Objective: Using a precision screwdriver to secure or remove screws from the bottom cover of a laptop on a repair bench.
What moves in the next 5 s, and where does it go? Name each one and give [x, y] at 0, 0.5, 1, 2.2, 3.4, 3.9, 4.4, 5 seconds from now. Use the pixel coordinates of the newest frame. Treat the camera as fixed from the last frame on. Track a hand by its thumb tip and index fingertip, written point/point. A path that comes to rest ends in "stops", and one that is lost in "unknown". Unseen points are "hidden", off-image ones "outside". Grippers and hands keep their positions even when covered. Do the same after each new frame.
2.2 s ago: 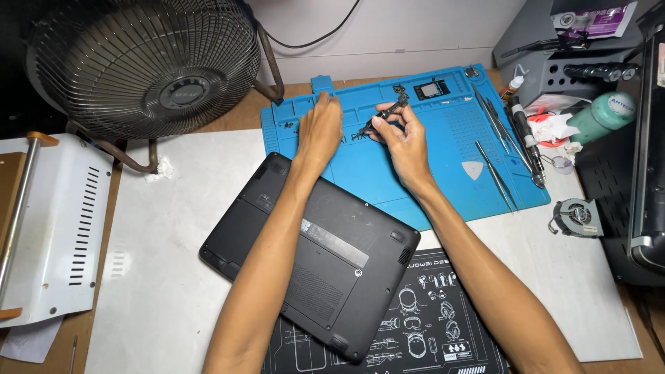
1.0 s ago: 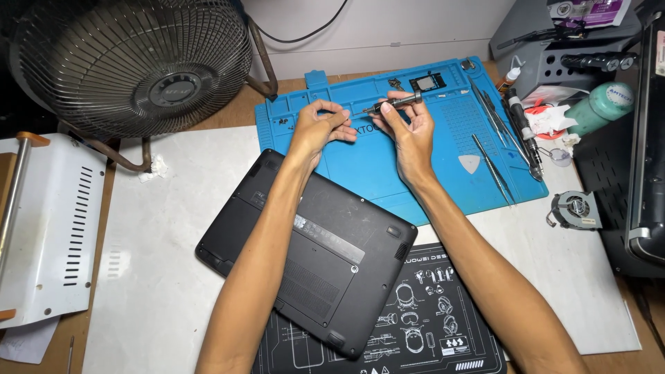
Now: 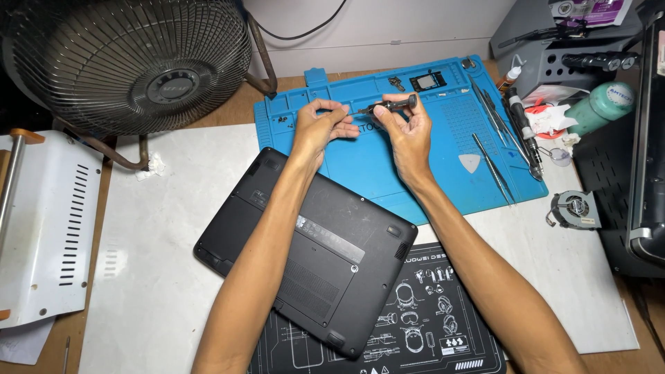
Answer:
precision screwdriver: [387, 107] [390, 106] [392, 104] [377, 198] [328, 336] [330, 343] [323, 340] [322, 342]
left hand: [346, 108]/[342, 106] [352, 115]/[355, 113] [354, 116]/[355, 117] [349, 227]/[349, 224] [321, 328]/[328, 319] [325, 331]/[326, 327] stops
right hand: [378, 106]/[385, 96] [382, 104]/[390, 93] [385, 102]/[390, 92] [370, 209]/[373, 182] [330, 344]/[332, 342] [324, 351]/[335, 353] [329, 347]/[323, 348] [331, 348]/[320, 352]

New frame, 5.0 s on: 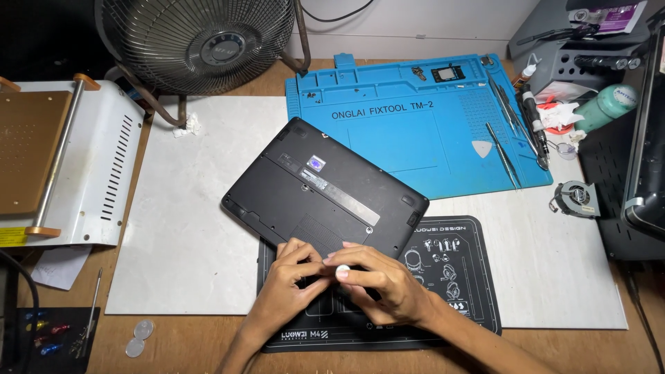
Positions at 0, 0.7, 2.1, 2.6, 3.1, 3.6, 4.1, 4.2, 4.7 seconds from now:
precision screwdriver: [342, 273] [342, 275] [344, 283] [343, 276] [341, 280] [372, 224] [390, 155] stops
left hand: [337, 276]/[337, 275] [337, 277]/[335, 276] [338, 279]/[341, 273] [335, 276]/[337, 277] [336, 277]/[336, 276] [312, 262]/[310, 240] [254, 257]/[245, 234] [260, 250]/[248, 232] [272, 209]/[248, 200]
right hand: [347, 283]/[342, 275] [347, 285]/[344, 278] [332, 299]/[349, 289] [345, 284]/[346, 280] [338, 283]/[343, 282] [373, 240]/[362, 219] [392, 164]/[394, 166] [388, 168]/[393, 171] [390, 168]/[390, 171]

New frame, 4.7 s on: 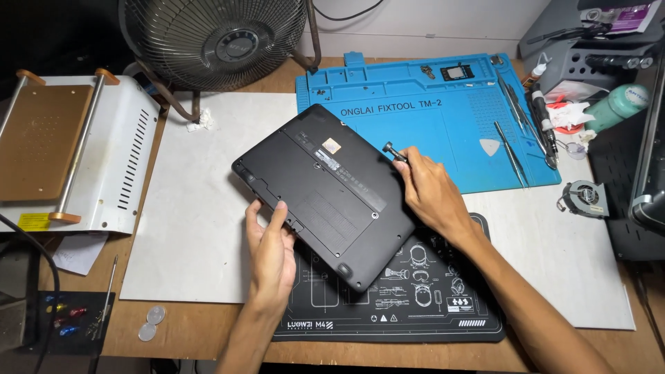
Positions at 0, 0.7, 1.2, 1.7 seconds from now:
black laptop: [331, 194] [368, 195] [374, 191] [376, 195]
precision screwdriver: [397, 155] [444, 198] [439, 192] [439, 189]
left hand: [284, 202]/[260, 193] [332, 144]/[333, 139] [352, 139]/[340, 125] [332, 130]/[334, 89]
right hand: [399, 165]/[400, 168] [445, 206]/[434, 213] [440, 202]/[435, 212] [438, 199]/[434, 208]

